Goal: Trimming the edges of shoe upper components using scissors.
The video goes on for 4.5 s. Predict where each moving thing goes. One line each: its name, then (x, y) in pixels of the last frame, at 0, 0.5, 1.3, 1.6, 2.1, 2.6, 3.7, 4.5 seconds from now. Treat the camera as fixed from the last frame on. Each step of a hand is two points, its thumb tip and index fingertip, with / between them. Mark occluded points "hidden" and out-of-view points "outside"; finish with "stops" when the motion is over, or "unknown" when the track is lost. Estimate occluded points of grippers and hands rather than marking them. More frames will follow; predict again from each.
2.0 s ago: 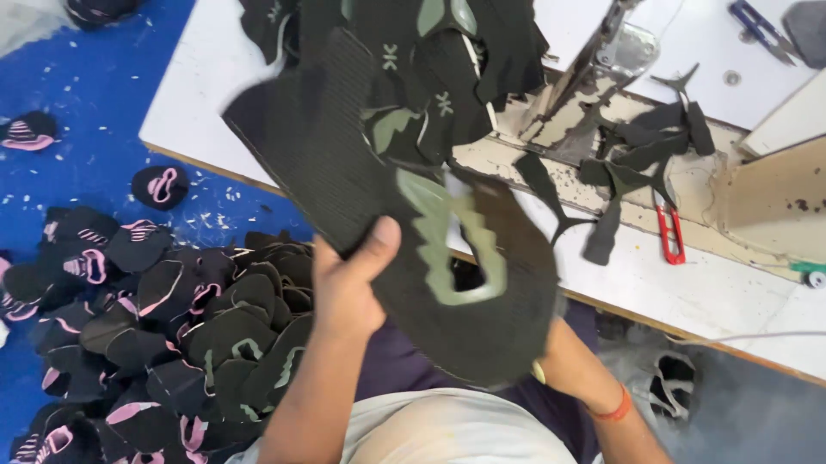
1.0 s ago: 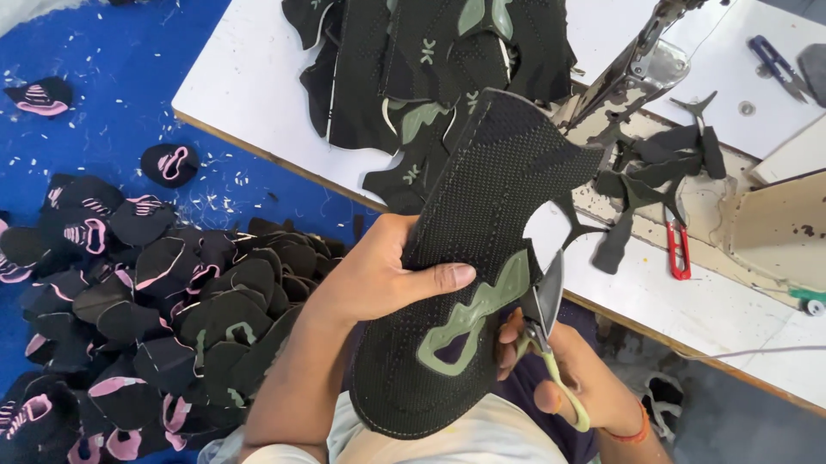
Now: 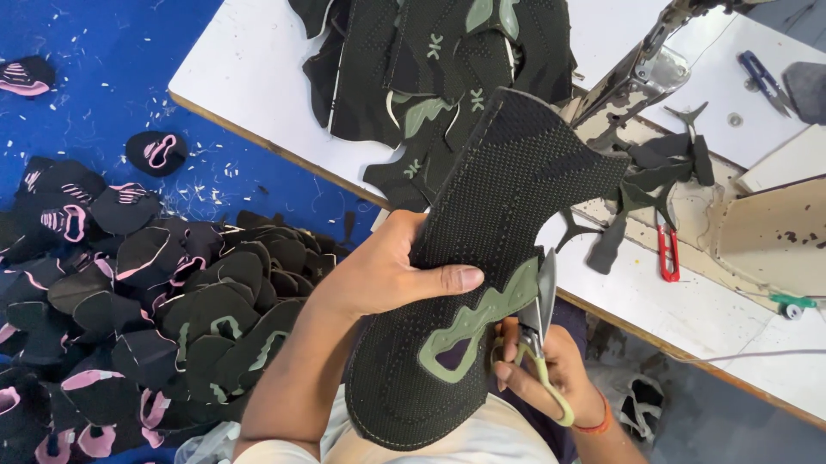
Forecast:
scissors with pale yellow handles: (537, 338) (523, 341) (523, 336) (519, 340) (564, 273) (573, 253) (558, 284) (631, 203)
dark knit shoe upper with green trim: (475, 258) (472, 263) (469, 265) (467, 269) (217, 260) (257, 374) stops
dark knit shoe upper with green trim: (480, 28) (480, 28) (480, 28) (480, 28) (480, 28) (480, 28) (480, 28) (546, 206)
left hand: (475, 281)/(474, 268) (474, 279)/(482, 259) (476, 282)/(487, 253) (479, 287)/(492, 254) (181, 245)/(149, 200) (276, 245)/(271, 235) (480, 45)/outside (506, 250)/(505, 212)
right hand: (501, 369)/(510, 362) (483, 356)/(502, 362) (478, 380)/(502, 355) (479, 359)/(503, 360) (528, 308)/(529, 288) (537, 280)/(538, 249) (513, 300)/(525, 267) (621, 282)/(573, 252)

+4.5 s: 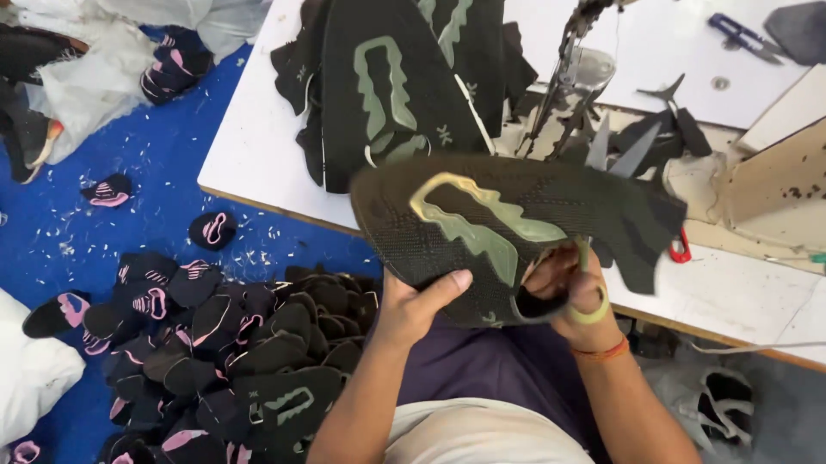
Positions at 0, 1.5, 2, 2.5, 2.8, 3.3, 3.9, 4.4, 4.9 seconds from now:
scissors with pale yellow handles: (594, 206) (564, 390) (554, 294) (558, 297) (568, 292) (538, 309) (564, 302) (554, 314) (551, 336)
dark knit shoe upper with green trim: (497, 226) (494, 196) (473, 212) (469, 207) (478, 218) (476, 223) (490, 232) (489, 231) (496, 241)
left hand: (459, 273)/(453, 239) (487, 271)/(478, 243) (490, 297)/(484, 271) (493, 305)/(487, 282) (497, 302)/(490, 278) (466, 287)/(463, 256) (500, 311)/(498, 291) (489, 307)/(486, 283) (471, 312)/(471, 271)
right hand: (595, 287)/(551, 262) (511, 350)/(504, 317) (500, 383)/(500, 374) (500, 382)/(495, 365) (504, 377)/(500, 369) (496, 377)/(484, 356) (518, 344)/(508, 291) (511, 350)/(501, 310) (536, 381)/(535, 366)

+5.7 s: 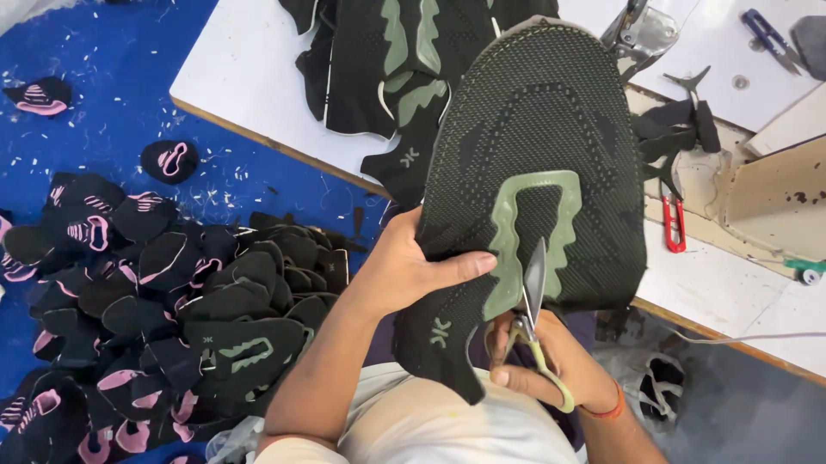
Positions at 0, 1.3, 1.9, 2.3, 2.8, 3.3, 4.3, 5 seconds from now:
scissors with pale yellow handles: (529, 322) (528, 315) (545, 277) (555, 270) (543, 317) (544, 320) (554, 284) (557, 288)
dark knit shoe upper with green trim: (529, 213) (531, 227) (528, 212) (531, 228) (523, 239) (523, 247) (516, 255) (530, 259)
left hand: (487, 264)/(486, 229) (491, 271)/(496, 233) (503, 266)/(499, 245) (513, 273)/(511, 248) (498, 262)/(495, 224) (499, 271)/(500, 220) (514, 282)/(516, 248) (515, 272)/(514, 245)
right hand: (493, 374)/(502, 351) (500, 356)/(515, 344) (520, 346)/(500, 295) (527, 356)/(520, 289) (515, 375)/(504, 339) (522, 375)/(508, 346) (523, 363)/(506, 286) (529, 357)/(511, 307)

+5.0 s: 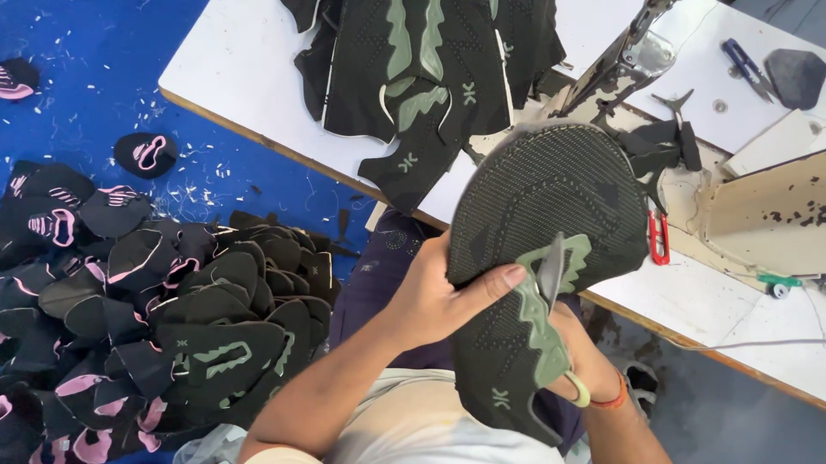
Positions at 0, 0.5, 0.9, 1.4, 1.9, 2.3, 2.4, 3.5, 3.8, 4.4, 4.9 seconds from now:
scissors with pale yellow handles: (549, 294) (541, 300) (540, 293) (540, 262) (576, 236) (543, 323) (535, 315) (545, 228) (536, 243) (513, 223) (507, 231)
dark knit shoe upper with green trim: (532, 264) (520, 272) (517, 276) (516, 273) (566, 236) (551, 231) (555, 225) (573, 204) (561, 214) (519, 196) (505, 205)
left hand: (518, 277)/(515, 250) (513, 278)/(515, 249) (513, 279)/(519, 250) (513, 273)/(520, 254) (543, 271)/(538, 245) (492, 233)/(487, 183) (508, 239)/(499, 181) (522, 250)/(504, 221) (520, 246)/(498, 218) (504, 227)/(491, 214) (496, 213)/(490, 196)
right hand: (522, 362)/(503, 312) (528, 369)/(505, 318) (518, 365)/(498, 300) (507, 306)/(489, 274) (529, 310)/(520, 288) (517, 322)/(510, 302) (511, 325)/(517, 290) (491, 303)/(504, 254) (514, 327)/(520, 256) (481, 313)/(475, 289) (483, 322)/(479, 294)

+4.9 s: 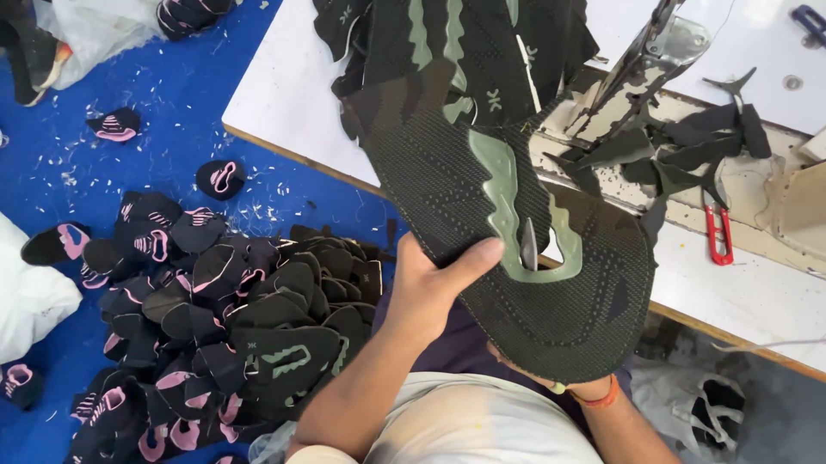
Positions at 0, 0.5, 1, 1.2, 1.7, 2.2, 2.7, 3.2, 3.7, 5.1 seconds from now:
scissors with pale yellow handles: (529, 250) (542, 262) (547, 274) (544, 256) (557, 261) (571, 280) (570, 289) (569, 254) (580, 252) (533, 284)
dark knit shoe upper with green trim: (506, 232) (504, 232) (510, 248) (504, 239) (515, 254) (525, 263) (525, 268) (524, 257) (542, 270) (498, 257)
left hand: (495, 241)/(492, 223) (507, 261)/(504, 241) (511, 271)/(507, 261) (510, 265)/(508, 254) (512, 271)/(511, 258) (525, 279)/(519, 269) (520, 288)/(521, 265) (529, 279)/(523, 268) (522, 273)/(518, 247) (477, 255)/(481, 234)
right hand: (506, 344)/(502, 316) (515, 338)/(517, 309) (524, 331)/(533, 300) (520, 317)/(534, 284) (523, 302)/(549, 266) (533, 307)/(543, 272) (549, 293)/(550, 269) (543, 288)/(562, 255) (546, 293)/(559, 261) (536, 339)/(532, 304)

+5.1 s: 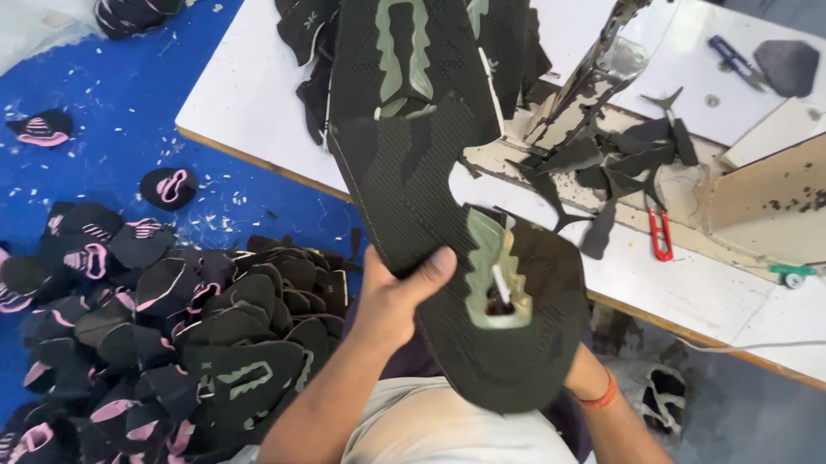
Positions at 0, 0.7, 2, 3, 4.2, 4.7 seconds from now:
scissors with pale yellow handles: (501, 286) (573, 331) (538, 351) (524, 358) (529, 313) (544, 301)
dark knit shoe upper with green trim: (471, 258) (465, 281) (471, 276) (474, 281) (362, 212) (179, 356)
left hand: (452, 256)/(454, 236) (446, 251)/(444, 230) (479, 287)/(484, 251) (494, 292)/(495, 242) (311, 170)/(287, 138) (165, 385)/(153, 389)
right hand: (506, 340)/(501, 306) (553, 375)/(552, 323) (526, 403)/(517, 373) (494, 392)/(510, 374) (504, 344)/(513, 334) (516, 327)/(524, 278)

